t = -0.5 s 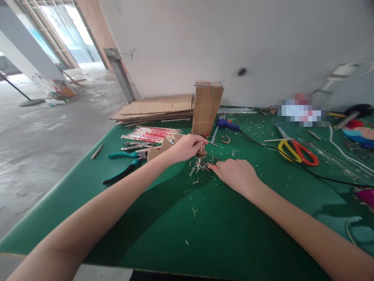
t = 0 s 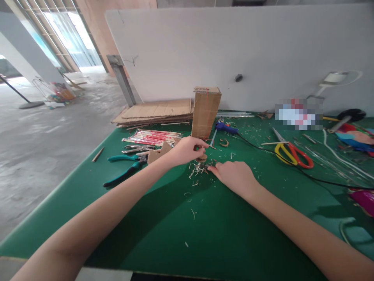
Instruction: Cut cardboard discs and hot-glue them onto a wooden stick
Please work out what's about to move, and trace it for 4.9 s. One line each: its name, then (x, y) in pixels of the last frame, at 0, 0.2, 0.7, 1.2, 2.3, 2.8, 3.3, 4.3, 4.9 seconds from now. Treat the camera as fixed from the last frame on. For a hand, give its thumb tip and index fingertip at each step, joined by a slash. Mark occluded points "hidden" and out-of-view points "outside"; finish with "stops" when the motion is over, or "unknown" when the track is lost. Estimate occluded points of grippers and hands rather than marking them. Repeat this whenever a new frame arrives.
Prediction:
left hand: (203, 150)/(207, 149) (202, 150)/(207, 148) (201, 149)/(206, 149) (202, 150)/(206, 149) (201, 149)/(200, 147) stops

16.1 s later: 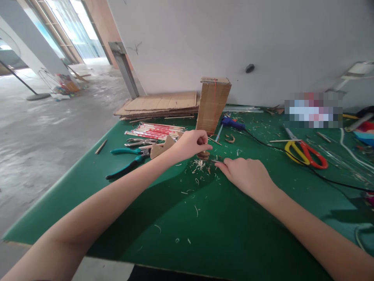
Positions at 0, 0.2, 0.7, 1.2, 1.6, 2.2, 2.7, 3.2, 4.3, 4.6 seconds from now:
right hand: (219, 165)/(230, 172) (218, 170)/(229, 178) (218, 168)/(230, 176) (218, 168)/(231, 177) (219, 168)/(231, 176) (219, 166)/(231, 172) (219, 166)/(231, 172) (218, 171)/(232, 184) (223, 162)/(235, 167) (221, 163)/(233, 167)

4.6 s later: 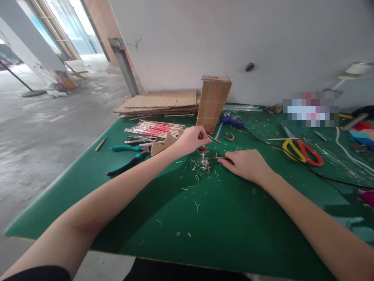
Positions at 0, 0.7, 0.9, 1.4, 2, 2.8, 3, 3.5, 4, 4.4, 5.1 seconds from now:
wooden stick with cardboard discs: (203, 149) (203, 149) (203, 149) (205, 148) (208, 151) (216, 141) (218, 143) (221, 147) (220, 152) (210, 148) (207, 145)
left hand: (210, 141)/(205, 140) (210, 141)/(205, 140) (211, 141)/(205, 141) (213, 141)/(207, 137) (212, 144)/(212, 141) (211, 132)/(208, 135) (212, 135)/(209, 140) (211, 149)/(213, 145) (221, 153)/(218, 155) (212, 144)/(210, 146) (206, 141)/(204, 147)
right hand: (220, 160)/(232, 164) (219, 160)/(232, 165) (218, 161)/(231, 166) (219, 162)/(233, 169) (222, 162)/(232, 169) (229, 154)/(228, 152) (226, 154)/(226, 151) (231, 149)/(229, 150) (226, 153)/(222, 148) (236, 145)/(226, 139) (233, 150)/(224, 146)

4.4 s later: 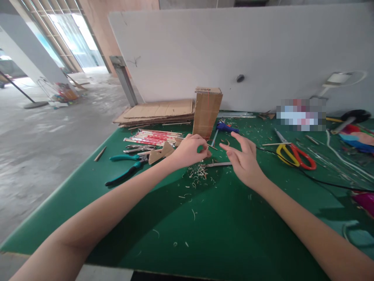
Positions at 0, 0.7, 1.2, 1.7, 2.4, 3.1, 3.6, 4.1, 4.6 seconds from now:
wooden stick with cardboard discs: (206, 155) (202, 153) (201, 153) (200, 154) (207, 156) (211, 162) (216, 156) (216, 158) (213, 155)
left hand: (207, 151)/(206, 154) (201, 149)/(200, 154) (202, 149)/(198, 153) (201, 150)/(197, 152) (208, 151)/(206, 146) (214, 153)/(213, 153) (220, 163)/(222, 156) (216, 162)/(224, 154) (214, 162)/(220, 155)
right hand: (230, 153)/(220, 147) (228, 156)/(219, 153) (222, 167)/(214, 160) (217, 172)/(213, 155) (214, 168)/(214, 164) (215, 164)/(213, 158) (220, 157)/(217, 156) (221, 158)/(220, 153) (219, 160)/(217, 154)

